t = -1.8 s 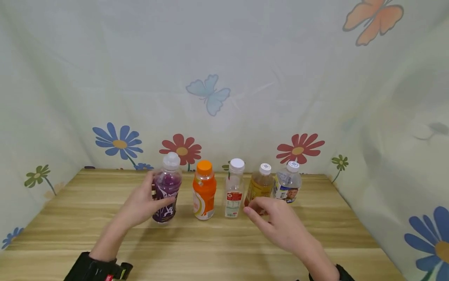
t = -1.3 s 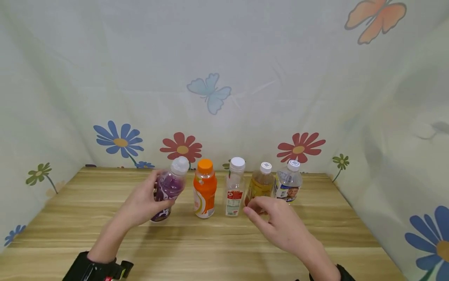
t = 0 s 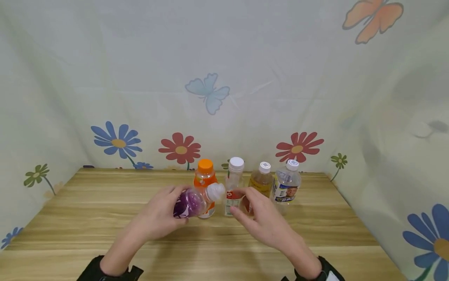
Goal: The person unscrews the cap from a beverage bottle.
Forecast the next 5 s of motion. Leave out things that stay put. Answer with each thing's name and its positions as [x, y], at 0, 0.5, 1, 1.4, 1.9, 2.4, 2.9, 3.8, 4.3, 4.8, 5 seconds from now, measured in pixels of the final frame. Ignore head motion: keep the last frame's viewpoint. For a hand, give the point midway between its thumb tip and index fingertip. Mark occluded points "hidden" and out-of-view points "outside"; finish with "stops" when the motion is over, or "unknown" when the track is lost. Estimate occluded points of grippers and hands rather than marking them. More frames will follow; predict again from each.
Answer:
purple-labeled drink bottle: [187, 205] [194, 211] [200, 213] [201, 213] [202, 217] [203, 217] [204, 218] [205, 218] [206, 219] stops
translucent white bottle cap: [216, 192] [227, 200] [233, 204] [236, 201] [237, 205] [239, 207] [241, 206] stops
left hand: [194, 201] [203, 207] [208, 209] [211, 211] [211, 214] [211, 215] [211, 215] [212, 217] [213, 218] [212, 219] [213, 222]
right hand: [234, 198] [230, 196] [229, 197] [232, 195] [237, 195] [241, 205] [244, 204] stops

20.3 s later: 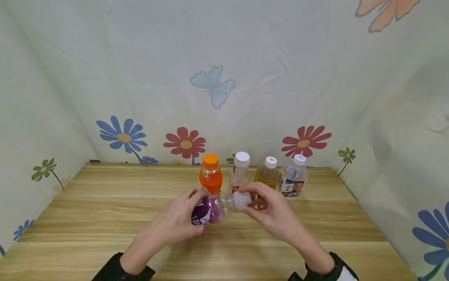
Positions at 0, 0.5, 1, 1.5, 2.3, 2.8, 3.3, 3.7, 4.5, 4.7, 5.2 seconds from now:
purple-labeled drink bottle: [203, 211] [203, 211] [203, 211] [203, 211] [200, 209] [195, 204] [188, 196] [181, 190] [174, 185] stops
translucent white bottle cap: [242, 200] [241, 200] [242, 200] [241, 202] [242, 198] [243, 197] [240, 206] [239, 214] [235, 225] [234, 226] [232, 228]
left hand: [211, 208] [211, 209] [212, 209] [211, 209] [209, 207] [203, 203] [195, 193] [189, 185] [180, 179] stops
right hand: [244, 199] [243, 199] [243, 196] [240, 199] [242, 198] [244, 197] [240, 204] [239, 213] [236, 222] [235, 224] [234, 227]

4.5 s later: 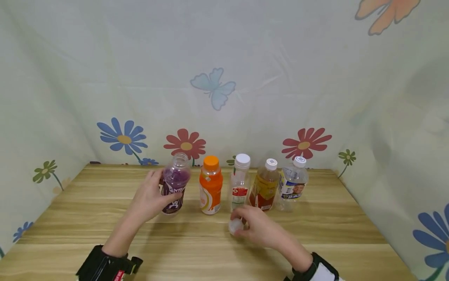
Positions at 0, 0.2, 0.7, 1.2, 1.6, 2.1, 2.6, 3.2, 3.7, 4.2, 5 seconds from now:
left hand: [180, 181] [179, 180] [178, 178] [174, 176] [171, 174] [168, 173] [163, 171] [164, 168] [167, 167] stops
right hand: [236, 224] [235, 225] [234, 229] [233, 230] [235, 221] [243, 193] [248, 174] [246, 168] [245, 164] [247, 166] [255, 167]

